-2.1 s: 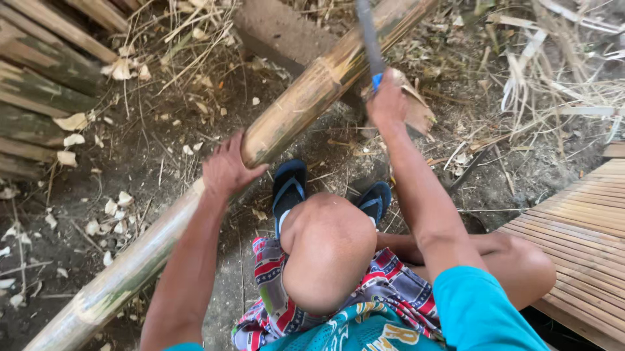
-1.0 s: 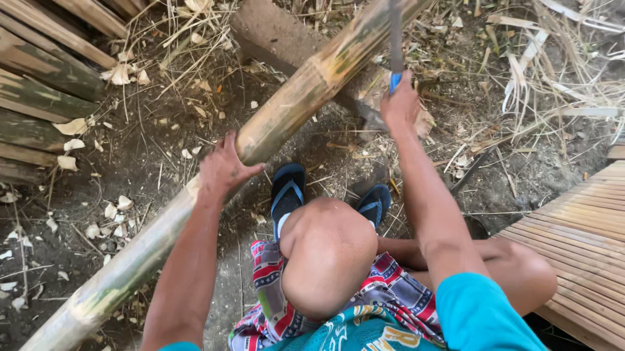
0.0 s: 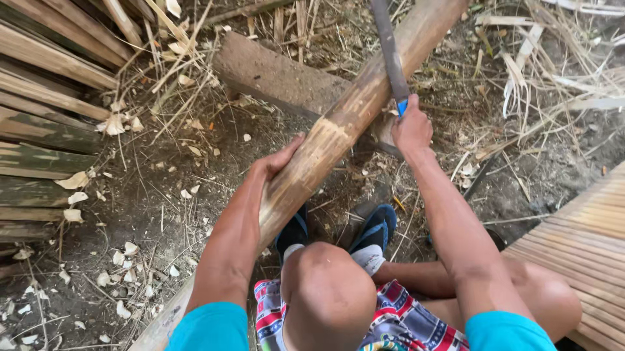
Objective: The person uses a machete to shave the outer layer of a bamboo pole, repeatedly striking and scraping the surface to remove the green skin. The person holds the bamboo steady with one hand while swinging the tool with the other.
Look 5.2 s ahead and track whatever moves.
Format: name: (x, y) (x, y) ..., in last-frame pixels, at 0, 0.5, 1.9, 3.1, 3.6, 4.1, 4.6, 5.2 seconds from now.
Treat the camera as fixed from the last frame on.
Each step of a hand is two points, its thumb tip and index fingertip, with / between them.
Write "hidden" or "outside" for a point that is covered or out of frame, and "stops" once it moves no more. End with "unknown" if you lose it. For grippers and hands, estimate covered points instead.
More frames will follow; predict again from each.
long bamboo pole: (293, 187) (260, 187) (295, 181) (285, 182) (303, 167) (299, 152) (323, 107) (384, 67)
machete with blue handle: (392, 59) (329, 101) (341, 88) (334, 95) (355, 75) (326, 88) (405, 26) outside
long brown bamboo strip: hidden hidden hidden hidden hidden (380, 44) (380, 44) outside
left hand: (301, 138)/(301, 142) (234, 185)/(236, 190) (293, 213)/(268, 180) (285, 209)/(264, 178) (308, 198)/(280, 158) (312, 180)/(278, 144) (343, 138)/(304, 99) (395, 31)/(384, 29)
right hand: (398, 116)/(410, 100) (363, 155)/(371, 142) (380, 131)/(389, 134) (378, 148)/(381, 139) (360, 146)/(380, 135) (380, 121)/(396, 112) (428, 76)/(445, 72) outside/(517, 10)

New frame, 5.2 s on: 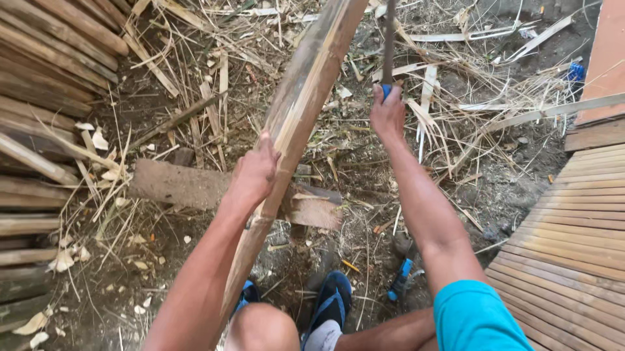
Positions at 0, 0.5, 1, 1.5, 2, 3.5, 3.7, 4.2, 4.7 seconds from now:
long bamboo pole: (281, 171) outside outside outside outside (235, 328) (231, 298) (228, 309) (225, 306)
machete with blue handle: (389, 49) (355, 136) (300, 179) (246, 214) (200, 250) (322, 190) (267, 209) (234, 214) (213, 245)
long brown bamboo strip: (298, 78) (189, 138) (164, 218) (119, 260) (176, 287) (370, 214) stops
left hand: (273, 145)/(270, 140) (147, 178)/(169, 163) (146, 262)/(157, 240) (171, 270)/(170, 253) (187, 270)/(179, 263) (263, 261)/(236, 224) (253, 320)/(211, 273) (248, 327)/(212, 291) (244, 322)/(215, 292)
right hand: (373, 76)/(382, 87) (348, 176)/(362, 181) (306, 230)/(322, 225) (278, 263)/(293, 251) (242, 282)/(258, 265) (331, 261)/(342, 248) (305, 260)/(316, 240) (292, 255)/(295, 240) (284, 251)/(287, 247)

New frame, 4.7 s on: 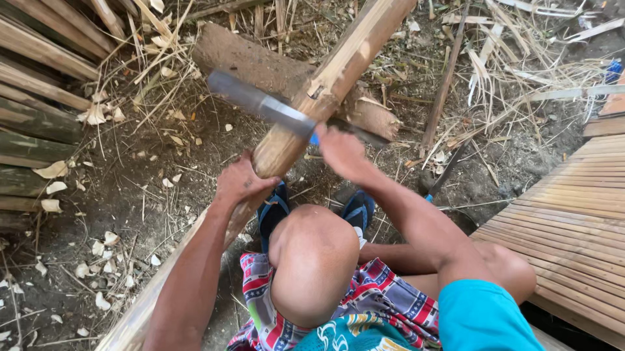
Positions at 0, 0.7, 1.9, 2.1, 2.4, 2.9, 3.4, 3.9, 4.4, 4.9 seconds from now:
long bamboo pole: (271, 159) (273, 169) (267, 175) (268, 171) (265, 164) (266, 168) (267, 170) (278, 172) (278, 178) (271, 176)
machete with blue handle: (267, 107) (301, 84) (261, 159) (340, 68) (293, 92) (268, 117) (345, 72) (270, 135) (267, 161) (263, 158)
left hand: (278, 184)/(251, 157) (281, 195)/(249, 158) (274, 193)/(245, 168) (273, 193)/(245, 164) (270, 187)/(245, 160) (278, 191)/(242, 156) (276, 195)/(248, 159) (288, 194)/(256, 160) (287, 193)/(253, 163) (281, 192)/(252, 161)
right hand: (330, 132)/(331, 132) (336, 140)/(343, 128) (329, 154)/(327, 150) (358, 113)/(359, 114) (342, 136)/(344, 135) (322, 160)/(321, 148) (376, 120)/(381, 108) (336, 159)/(337, 154) (338, 150)/(339, 144) (337, 154)/(337, 146)

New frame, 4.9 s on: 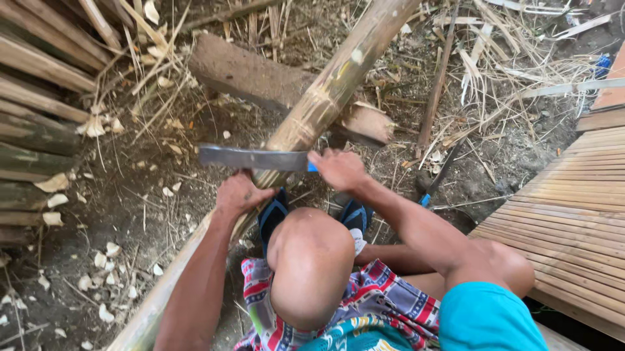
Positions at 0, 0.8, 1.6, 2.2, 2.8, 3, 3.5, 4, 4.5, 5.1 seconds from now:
long bamboo pole: (266, 175) (266, 173) (274, 176) (272, 179) (264, 173) (267, 172) (270, 170) (260, 175) (255, 166) (258, 171)
machete with blue handle: (258, 159) (347, 64) (369, 62) (257, 156) (311, 71) (312, 79) (342, 62) (250, 152) (256, 129) (299, 75)
left hand: (277, 192)/(246, 163) (271, 195)/(243, 164) (273, 199)/(258, 171) (283, 197)/(250, 166) (275, 195)/(245, 165) (276, 196)/(247, 162) (279, 199)/(249, 161) (274, 190)/(238, 161) (269, 186)/(233, 156) (269, 188)/(237, 163)
right hand: (331, 152)/(330, 144) (359, 119)/(366, 103) (377, 118)/(385, 109) (330, 159)/(328, 151) (353, 126)/(353, 115) (351, 128)/(355, 121) (363, 116)/(371, 103) (325, 146)/(322, 137) (330, 137)/(329, 126) (339, 125)/(340, 117)

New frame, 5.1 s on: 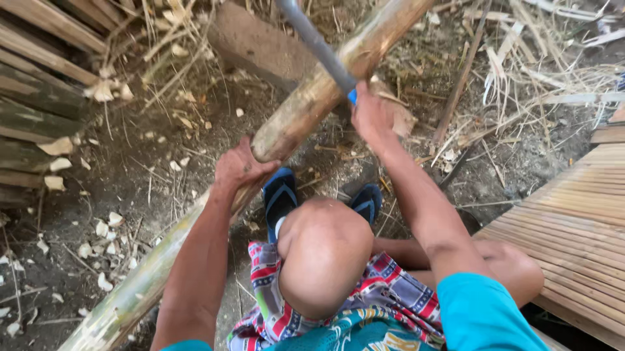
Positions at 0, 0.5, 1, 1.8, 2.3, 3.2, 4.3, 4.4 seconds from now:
long bamboo pole: (269, 146) (280, 154) (279, 152) (277, 147) (273, 146) (265, 147) (305, 146) (308, 144)
machete with blue handle: (320, 49) (383, 47) (362, 44) (341, 53) (301, 85) (314, 83) (376, 46) (374, 46)
left hand: (279, 164)/(248, 136) (289, 183)/(257, 143) (287, 178)/(253, 139) (283, 173)/(253, 141) (276, 170)/(249, 140) (270, 168)/(248, 140) (335, 117)/(306, 79) (343, 118)/(319, 77)
right hand: (356, 107)/(358, 98) (387, 106)/(400, 92) (375, 102)/(379, 95) (367, 108)/(370, 100) (342, 128)/(339, 123) (339, 127)/(340, 117) (387, 111)/(400, 98) (389, 111)/(402, 98)

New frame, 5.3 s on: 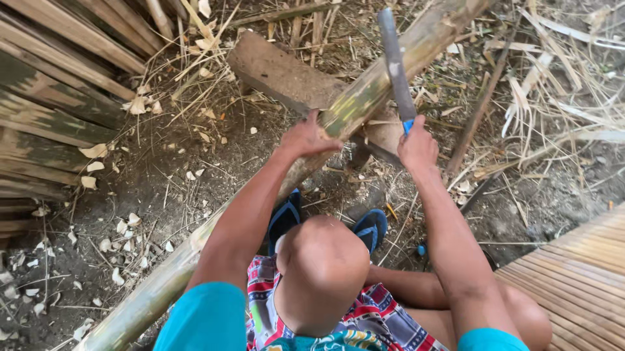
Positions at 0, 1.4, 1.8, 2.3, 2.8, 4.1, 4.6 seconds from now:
long bamboo pole: (305, 166) (311, 193) (302, 198) (295, 185) (295, 184) (279, 172) (266, 169)
machete with blue handle: (397, 73) (380, 70) (382, 59) (347, 69) (391, 60) (359, 57) (353, 57)
left hand: (341, 152)/(314, 110) (321, 166)/(318, 163) (333, 173)/(313, 153) (326, 159)/(311, 153) (325, 147)/(313, 139) (188, 232)/(178, 231) (326, 155)/(293, 114)
right hand: (403, 136)/(417, 125) (395, 136)/(409, 120) (393, 125)/(407, 107) (377, 130)/(392, 105) (403, 121)/(416, 110) (389, 105)/(396, 93) (381, 115)/(389, 103)

